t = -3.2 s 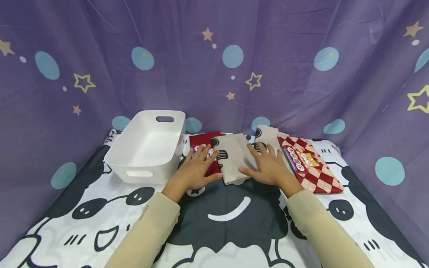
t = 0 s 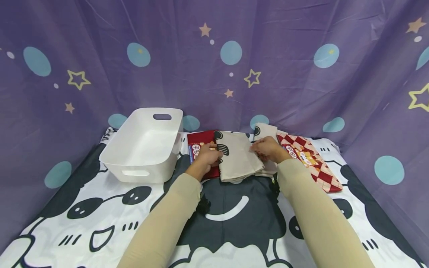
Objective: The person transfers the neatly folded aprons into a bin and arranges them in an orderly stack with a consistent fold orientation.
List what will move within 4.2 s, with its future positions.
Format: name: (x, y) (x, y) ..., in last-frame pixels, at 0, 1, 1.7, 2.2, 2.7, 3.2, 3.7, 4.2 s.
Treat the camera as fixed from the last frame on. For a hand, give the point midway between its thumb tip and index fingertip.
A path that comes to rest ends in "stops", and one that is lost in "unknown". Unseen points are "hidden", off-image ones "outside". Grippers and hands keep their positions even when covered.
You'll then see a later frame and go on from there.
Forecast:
folded beige apron with black utensil print: (237, 155) (237, 146) (233, 135) (225, 129) (215, 125) (202, 122) (190, 121) (179, 123)
left hand: (216, 150) (214, 141) (209, 130) (200, 123) (189, 118) (175, 114) (164, 114) (155, 115)
right hand: (247, 149) (248, 140) (246, 131) (239, 125) (230, 121) (217, 119) (206, 119) (197, 120)

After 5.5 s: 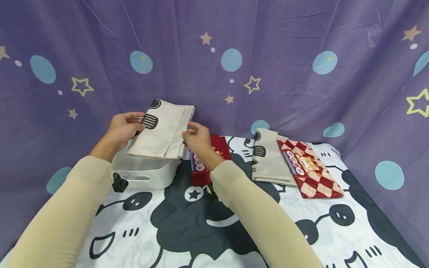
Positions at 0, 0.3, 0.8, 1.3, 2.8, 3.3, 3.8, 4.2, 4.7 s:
folded beige apron with black utensil print: (164, 129) (159, 129) (154, 131) (150, 134) (151, 154) stops
left hand: (141, 120) (136, 120) (132, 122) (130, 125) (130, 133) (134, 132) (142, 132) (151, 131) (164, 133)
right hand: (180, 128) (175, 129) (168, 134) (164, 138) (163, 139) (167, 136) (177, 133) (186, 132) (199, 131)

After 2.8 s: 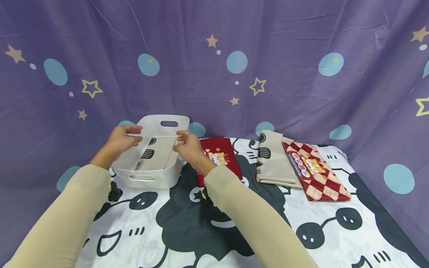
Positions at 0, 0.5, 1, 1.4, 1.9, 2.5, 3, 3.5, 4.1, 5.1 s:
left hand: (137, 133) (140, 133) (148, 133) (157, 132) (170, 134) (185, 133) (199, 140) (202, 151) (197, 156) (197, 162)
right hand: (169, 140) (173, 137) (182, 134) (191, 133) (204, 132) (213, 133) (218, 135) (222, 139) (226, 152) (226, 157)

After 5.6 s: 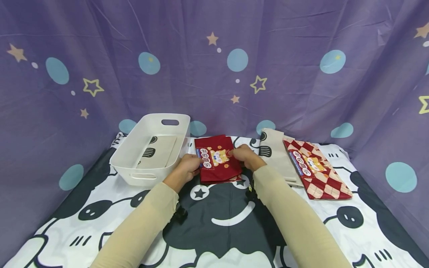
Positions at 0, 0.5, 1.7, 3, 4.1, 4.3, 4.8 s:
folded solid red apron with cartoon print: (218, 157) (218, 157) (221, 154) (224, 138) (214, 128) (211, 128) (201, 127)
left hand: (199, 161) (198, 160) (199, 158) (200, 142) (189, 131) (185, 130) (175, 131)
right hand: (225, 155) (227, 153) (230, 151) (236, 135) (227, 125) (223, 124) (214, 124)

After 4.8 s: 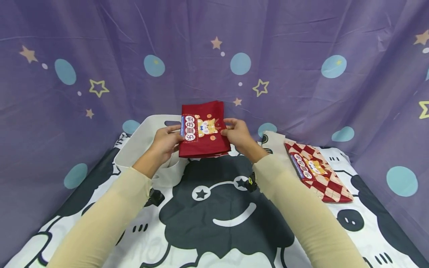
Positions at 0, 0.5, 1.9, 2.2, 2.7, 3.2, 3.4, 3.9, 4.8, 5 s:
folded solid red apron with cartoon print: (204, 129) (195, 130) (173, 131) (168, 132) (165, 133) (163, 134) (162, 135) (164, 151) stops
left hand: (178, 132) (168, 132) (147, 132) (142, 133) (140, 134) (138, 134) (137, 134) (141, 137) (153, 137) (159, 137)
right hand: (217, 126) (208, 126) (187, 131) (182, 133) (180, 135) (177, 135) (176, 135) (178, 136) (187, 132) (190, 132)

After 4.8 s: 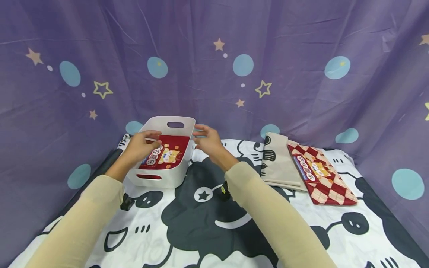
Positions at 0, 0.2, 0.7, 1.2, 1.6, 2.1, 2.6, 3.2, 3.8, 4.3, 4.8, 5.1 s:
left hand: (156, 138) (161, 138) (175, 138) (191, 141) (202, 143) (217, 145) (225, 150) (241, 155) (258, 159) (269, 163) (280, 167) (286, 168)
right hand: (189, 133) (193, 133) (201, 134) (212, 137) (226, 138) (246, 140) (267, 143) (291, 149) (310, 153) (322, 159) (327, 163) (329, 165)

